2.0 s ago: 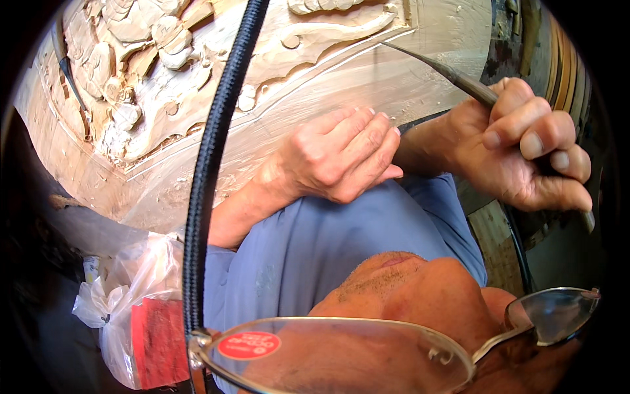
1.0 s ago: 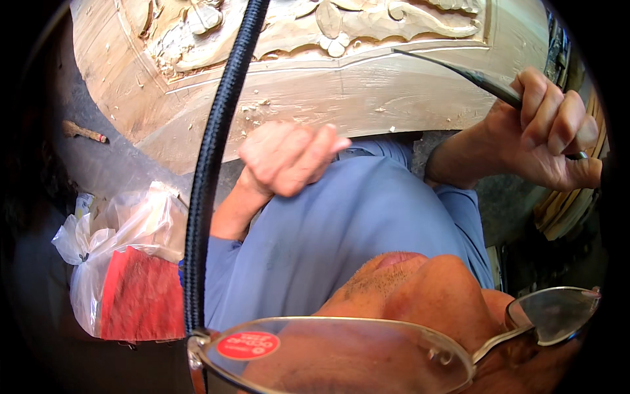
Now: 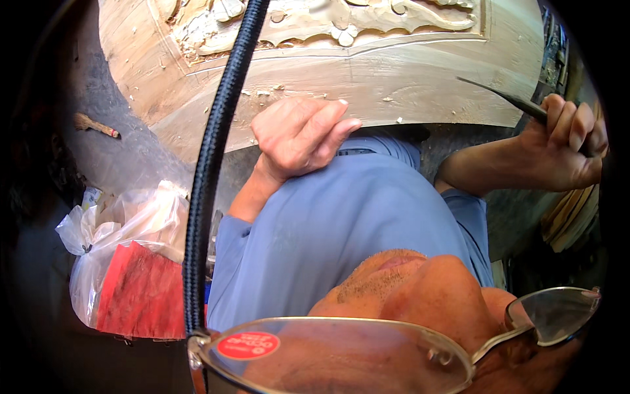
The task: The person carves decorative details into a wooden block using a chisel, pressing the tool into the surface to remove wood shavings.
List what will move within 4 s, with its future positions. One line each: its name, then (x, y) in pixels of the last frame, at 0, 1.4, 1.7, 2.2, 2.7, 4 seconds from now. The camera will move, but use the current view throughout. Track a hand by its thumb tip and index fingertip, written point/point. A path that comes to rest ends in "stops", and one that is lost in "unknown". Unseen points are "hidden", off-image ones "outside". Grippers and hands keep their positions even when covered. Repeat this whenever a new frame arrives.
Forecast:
dark tapered chisel: (527, 106) (365, 54) (378, 63) (371, 73) (362, 65) (401, 50)
left hand: (354, 118)/(344, 101) (337, 181)/(313, 66) (357, 186)/(333, 77) (325, 189)/(327, 106) (315, 180)/(319, 87) (280, 157)/(286, 55)

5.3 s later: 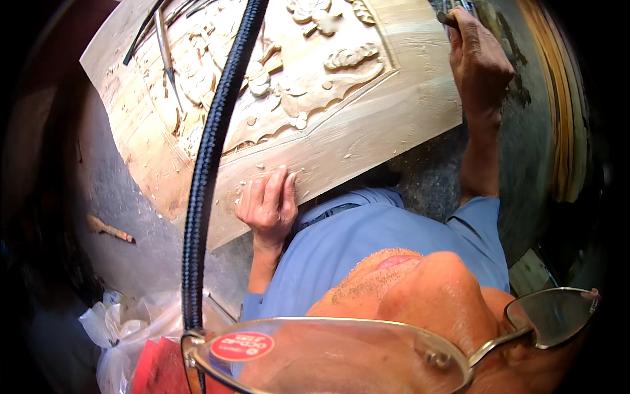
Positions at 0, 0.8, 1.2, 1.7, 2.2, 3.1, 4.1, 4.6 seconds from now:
left hand: (289, 174)/(286, 167) (289, 170)/(283, 166) (304, 167)/(300, 162) (392, 169)/(405, 160) (396, 167)/(403, 157) (234, 197)/(229, 187) (165, 142)/(156, 140) (160, 111)/(153, 112)
right hand: (454, 24)/(455, 7) outside outside outside outside outside (315, 141)/(304, 131) (315, 140)/(305, 132)

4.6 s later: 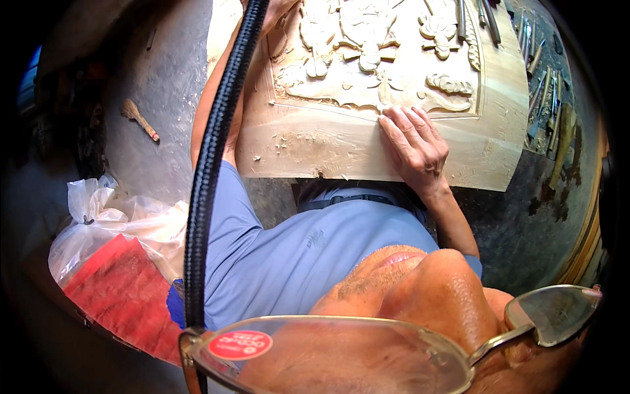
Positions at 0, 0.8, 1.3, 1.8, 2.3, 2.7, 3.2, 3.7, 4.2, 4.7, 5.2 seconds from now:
slim wooden-handled chisel: hidden hidden hidden (454, 121) (476, 141) (473, 128) (476, 124) (477, 119) (472, 116) (476, 133) (477, 129)
left hand: (265, 36)/(258, 33) outside outside (475, 147)/(469, 145) (484, 147)/(487, 138) (479, 131)/(482, 122) (481, 124)/(486, 111) (473, 121)/(486, 96) (470, 117)/(480, 91) (485, 136)/(491, 122) (482, 135)/(490, 117)
right hand: (391, 129)/(388, 118) (393, 130)/(389, 116) (404, 129)/(405, 118) (462, 160)/(478, 143) (518, 161)/(509, 150) (525, 132)/(514, 125) (536, 119)/(525, 112) (533, 112)/(522, 108) (525, 110)/(515, 102) (535, 150)/(523, 131) (530, 140)/(521, 130)

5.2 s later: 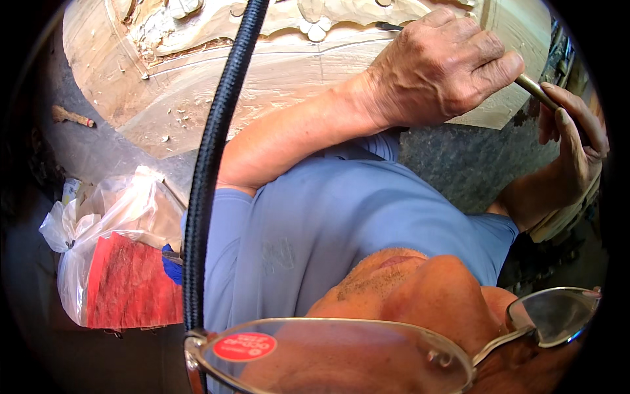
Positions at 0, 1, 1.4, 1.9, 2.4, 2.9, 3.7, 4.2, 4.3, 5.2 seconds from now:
slim wooden-handled chisel: (482, 61) (479, 72) (479, 66) (478, 61) (479, 59) (484, 56) (471, 39) (478, 49) (477, 50) (471, 48)
left hand: (492, 76)/(512, 58) (493, 87)/(505, 82) (491, 80)/(499, 74) (484, 74)/(501, 53) (491, 73)/(514, 50) (484, 65)/(508, 46) (478, 48)/(493, 20) (492, 67)/(507, 46) (491, 65)/(505, 44) (479, 58)/(490, 38)
right hand: (560, 108)/(546, 82) (549, 129)/(542, 106) (547, 115)/(540, 93) (547, 102)/(537, 78) (561, 108)/(549, 81) (562, 96)/(547, 70) (551, 67)/(535, 46) (559, 96)/(545, 69) (557, 92)/(543, 66) (548, 77)/(532, 57)

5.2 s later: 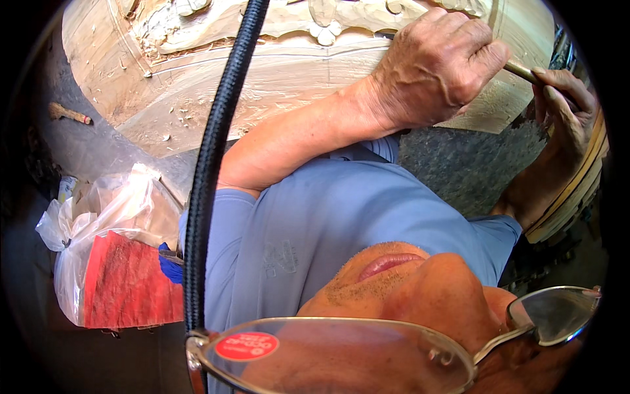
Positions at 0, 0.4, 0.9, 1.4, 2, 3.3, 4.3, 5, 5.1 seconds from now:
slim wooden-handled chisel: (477, 56) (476, 67) (484, 84) (489, 81) (487, 58) (481, 59) (472, 83) (571, 77) (570, 77)
left hand: (486, 66)/(498, 48) (496, 78)/(507, 68) (502, 102)/(514, 89) (500, 94)/(509, 90) (491, 67)/(510, 47) (497, 78)/(512, 61) (484, 105)/(506, 96) (283, 99)/(281, 63) (259, 94)/(251, 61)
right hand: (550, 87)/(536, 66) (560, 114)/(545, 86) (552, 132)/(544, 109) (557, 130)/(547, 109) (552, 90)/(538, 68) (553, 100)/(539, 77) (544, 137)/(532, 103) (558, 103)/(543, 87) (556, 100)/(540, 84)

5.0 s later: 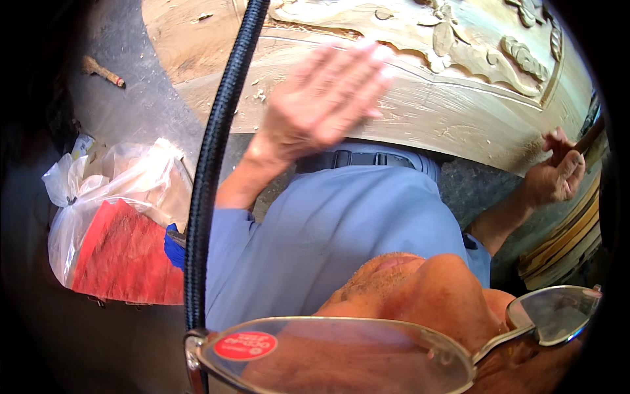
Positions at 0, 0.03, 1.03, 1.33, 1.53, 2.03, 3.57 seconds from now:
carved wooden panel: (394, 64) (394, 64) (375, 62) (404, 79) (413, 88) (411, 81) (416, 39)
slim wooden-handled chisel: (589, 136) (588, 136) (586, 143) (564, 132) (571, 139) (561, 103) hidden
left hand: (379, 106)/(390, 75) (360, 95)/(366, 64) (160, 74)/(180, 54) (189, 58)/(207, 41) (200, 65)/(215, 47) (238, 50)/(233, 43) unknown
right hand: (576, 156)/(566, 141) (574, 153)/(564, 138) (574, 151)/(562, 131) (556, 143)/(553, 126) (560, 147)/(558, 130) (552, 119)/(554, 109) unknown

